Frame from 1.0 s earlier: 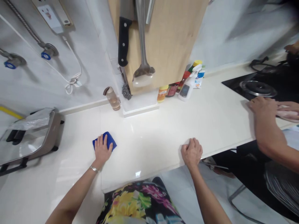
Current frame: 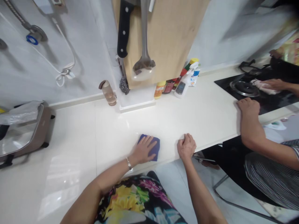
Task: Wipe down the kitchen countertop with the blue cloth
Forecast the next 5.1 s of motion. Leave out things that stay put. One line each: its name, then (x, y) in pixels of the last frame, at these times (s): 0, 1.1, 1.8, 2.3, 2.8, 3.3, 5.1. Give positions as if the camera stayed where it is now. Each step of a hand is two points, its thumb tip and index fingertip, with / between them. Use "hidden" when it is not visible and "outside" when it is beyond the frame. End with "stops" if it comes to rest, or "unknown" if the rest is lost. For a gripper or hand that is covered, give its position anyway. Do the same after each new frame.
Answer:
blue cloth: (149, 147) (118, 128) (166, 151) (133, 151) (139, 134) (149, 139) (197, 95)
left hand: (154, 155)/(157, 142) (125, 129)/(122, 121) (174, 164)/(176, 149) (135, 159)/(142, 148) (135, 135)/(132, 124) (126, 133)/(124, 126) unknown
right hand: (183, 140)/(184, 134) (181, 141)/(184, 134) (185, 135)/(181, 133) (179, 140)/(179, 136) (141, 139)/(140, 131) (141, 140)/(143, 131) (191, 91)/(194, 89)

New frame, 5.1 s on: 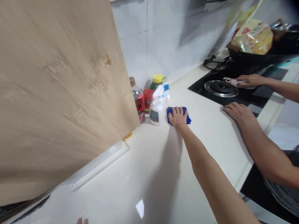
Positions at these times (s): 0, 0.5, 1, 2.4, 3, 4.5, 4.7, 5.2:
blue cloth: (178, 116) (174, 114) (179, 145) (147, 134) (154, 166) outside outside outside
right hand: (170, 114)/(173, 108) (166, 114)/(165, 108) (171, 147)/(170, 136) (139, 137)/(139, 128) (144, 168)/(145, 154) outside/(153, 205) outside outside

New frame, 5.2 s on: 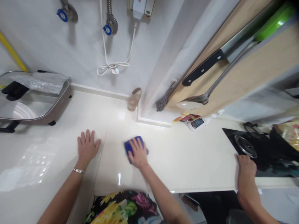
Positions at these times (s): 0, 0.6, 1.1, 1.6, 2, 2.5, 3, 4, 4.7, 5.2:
blue cloth: (136, 149) (166, 138) (127, 126) (120, 112) (117, 118) (123, 141) (124, 141) (123, 129) (98, 115) (84, 129)
left hand: (99, 140)/(93, 131) (99, 140)/(94, 131) (98, 140)/(93, 129) (101, 141)/(93, 129) (97, 141)/(92, 131) (97, 141)/(92, 133) (135, 143)/(130, 133) (131, 134)/(132, 126) (106, 117)/(105, 110) (95, 130)/(92, 121)
right hand: (129, 152)/(130, 142) (161, 133)/(167, 131) (120, 128)/(122, 120) (115, 115)/(115, 108) (112, 120)/(113, 112) (120, 143)/(123, 133) (161, 170)/(163, 163) stops

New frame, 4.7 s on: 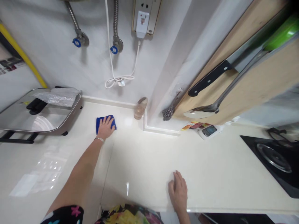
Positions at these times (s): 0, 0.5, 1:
blue cloth: (106, 124) (93, 139) (111, 150)
left hand: (113, 126)/(112, 119) (103, 139)/(100, 130) (122, 155)/(121, 142)

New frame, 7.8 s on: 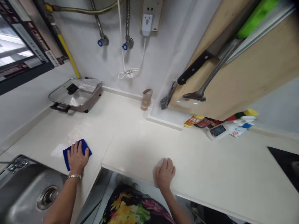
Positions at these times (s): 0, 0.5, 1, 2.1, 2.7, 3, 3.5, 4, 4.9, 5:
blue cloth: (77, 154) (81, 134) (111, 132) (130, 105) (130, 108) (126, 119) (122, 141) (122, 142) (116, 107) (114, 105)
left hand: (87, 149)/(80, 142) (90, 131)/(84, 125) (118, 136)/(119, 127) (136, 108)/(137, 102) (136, 110)/(137, 104) (133, 122)/(134, 115) (120, 147)/(123, 137) (60, 150)/(52, 148) (62, 148)/(51, 149) (62, 148)/(51, 149)

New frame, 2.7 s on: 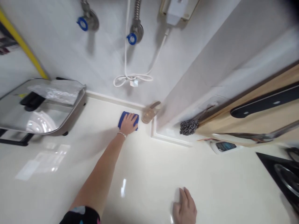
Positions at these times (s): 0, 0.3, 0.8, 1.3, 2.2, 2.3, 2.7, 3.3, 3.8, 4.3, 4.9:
blue cloth: (128, 121) (125, 139) (126, 180) (125, 177) (108, 121) (106, 118) (97, 111) (90, 119) (81, 149) (63, 173) (38, 151)
left hand: (137, 124)/(137, 116) (135, 144)/(135, 133) (125, 190)/(126, 174) outside (18, 215)/outside (18, 215)/outside (18, 216)/outside (19, 215)/outside (20, 218)/outside outside outside
right hand: (179, 203)/(181, 190) (178, 203)/(181, 190) (170, 201)/(174, 187) (121, 179)/(116, 168) (103, 123)/(105, 115) (102, 120)/(104, 113) (92, 112)/(93, 105) (81, 121)/(84, 113) (75, 156)/(75, 144) (56, 181)/(54, 167) (35, 153)/(38, 141)

